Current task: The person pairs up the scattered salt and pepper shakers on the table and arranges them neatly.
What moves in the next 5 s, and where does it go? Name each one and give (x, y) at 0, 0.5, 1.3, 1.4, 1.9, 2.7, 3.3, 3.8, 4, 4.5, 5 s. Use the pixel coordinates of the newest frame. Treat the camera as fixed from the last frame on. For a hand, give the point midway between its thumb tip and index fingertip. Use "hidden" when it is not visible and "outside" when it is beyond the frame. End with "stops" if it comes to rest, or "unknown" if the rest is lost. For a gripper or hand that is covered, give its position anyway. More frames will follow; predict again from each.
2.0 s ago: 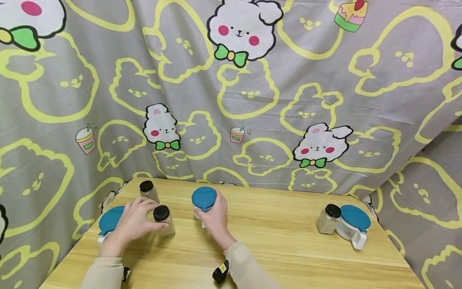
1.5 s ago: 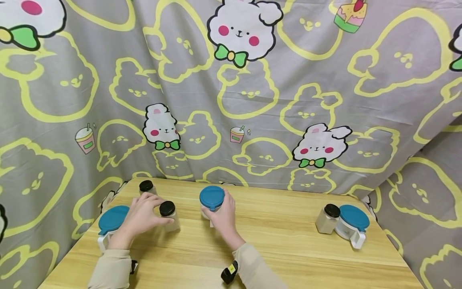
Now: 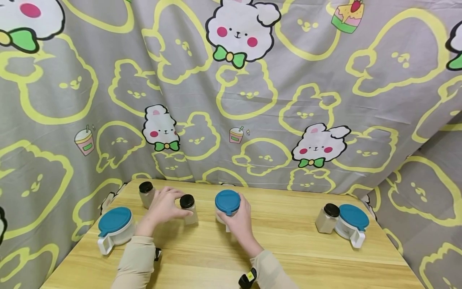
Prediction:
spice shaker with black cap: (189, 209) (195, 209) (209, 209) (210, 209) (216, 209) (226, 209) (234, 209) (242, 210) (245, 210) (251, 210) (256, 210)
white seasoning pot with blue lid: (228, 207) (234, 208) (243, 209) (245, 209) (250, 210) (258, 212) (265, 213) (273, 214) (276, 214) (280, 214) (284, 213)
left hand: (188, 206) (195, 206) (209, 206) (211, 206) (217, 206) (227, 207) (235, 207) (244, 206) (247, 206) (252, 207) (258, 207)
right hand: (228, 203) (234, 204) (244, 206) (246, 206) (251, 207) (260, 209) (267, 209) (275, 210) (278, 211) (284, 211) (287, 209)

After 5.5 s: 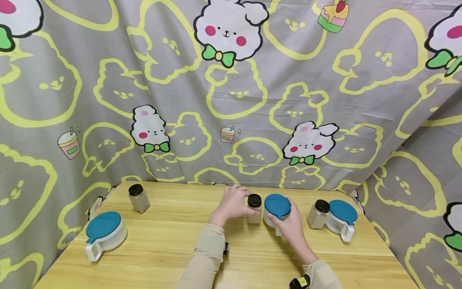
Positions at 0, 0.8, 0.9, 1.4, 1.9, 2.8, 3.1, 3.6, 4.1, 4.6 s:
left hand: (256, 205) (259, 205) (259, 206) (259, 207) (259, 207) (259, 207) (258, 207) (259, 205) (256, 200) (244, 203)

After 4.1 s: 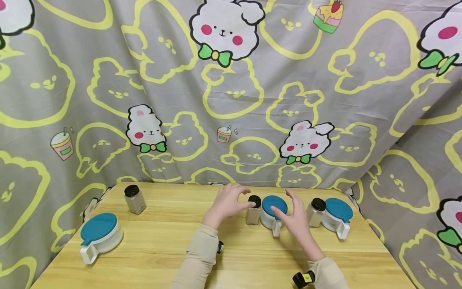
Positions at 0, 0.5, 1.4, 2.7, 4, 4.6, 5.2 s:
left hand: (254, 199) (242, 202) (212, 212) (182, 210) (135, 198) (113, 205) (92, 210)
right hand: (281, 199) (278, 199) (256, 210) (218, 215) (186, 218) (171, 221) (150, 227)

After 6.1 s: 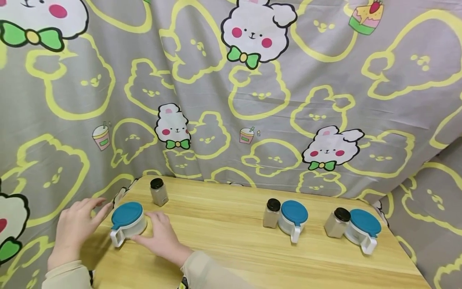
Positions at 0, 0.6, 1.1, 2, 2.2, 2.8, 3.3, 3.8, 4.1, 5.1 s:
white seasoning pot with blue lid: (129, 221) (128, 220) (128, 220) (131, 221) (133, 220) (137, 220) (138, 220) (138, 220) (141, 220) (154, 219)
left hand: (104, 206) (98, 214) (94, 214) (104, 207) (109, 202) (129, 193) (138, 191) (141, 189) (144, 189) (152, 189)
right hand: (136, 227) (124, 217) (119, 217) (126, 218) (132, 218) (143, 218) (137, 217) (136, 217) (138, 218) (152, 217)

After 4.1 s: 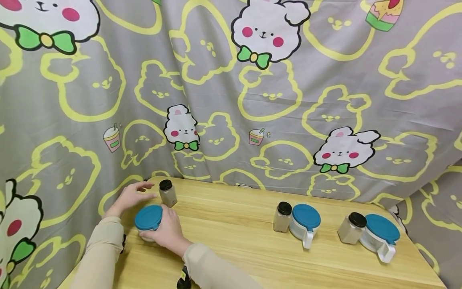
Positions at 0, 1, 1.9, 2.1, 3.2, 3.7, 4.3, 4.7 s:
white seasoning pot with blue lid: (150, 222) (164, 222) (180, 219) (183, 218) (199, 214) (210, 211) (220, 209) (225, 209)
spice shaker with black cap: (167, 193) (168, 192) (169, 192) (169, 192) (170, 194) (175, 193) (184, 192) (191, 193)
left hand: (153, 190) (161, 190) (166, 190) (167, 190) (167, 191) (172, 190) (182, 189) (188, 188)
right hand: (148, 220) (161, 219) (178, 216) (181, 215) (198, 210) (209, 207) (219, 205) (225, 205)

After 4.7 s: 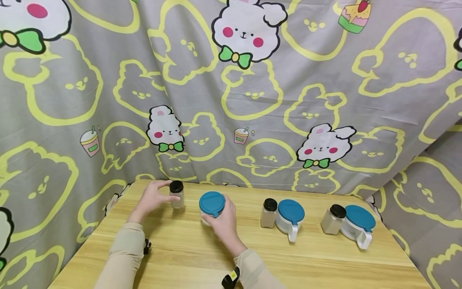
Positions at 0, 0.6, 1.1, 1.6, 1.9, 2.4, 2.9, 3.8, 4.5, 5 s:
white seasoning pot with blue lid: (212, 209) (221, 208) (228, 208) (233, 207) (234, 208) (234, 208) (235, 211) stops
spice shaker with black cap: (177, 194) (186, 195) (193, 195) (199, 196) (203, 198) (207, 199) (209, 202) (214, 207) stops
left hand: (174, 190) (183, 192) (191, 192) (197, 193) (201, 194) (208, 197) (209, 198) (214, 203) (217, 205) (218, 205)
right hand: (212, 205) (220, 205) (228, 204) (233, 204) (234, 204) (234, 205) (235, 208) stops

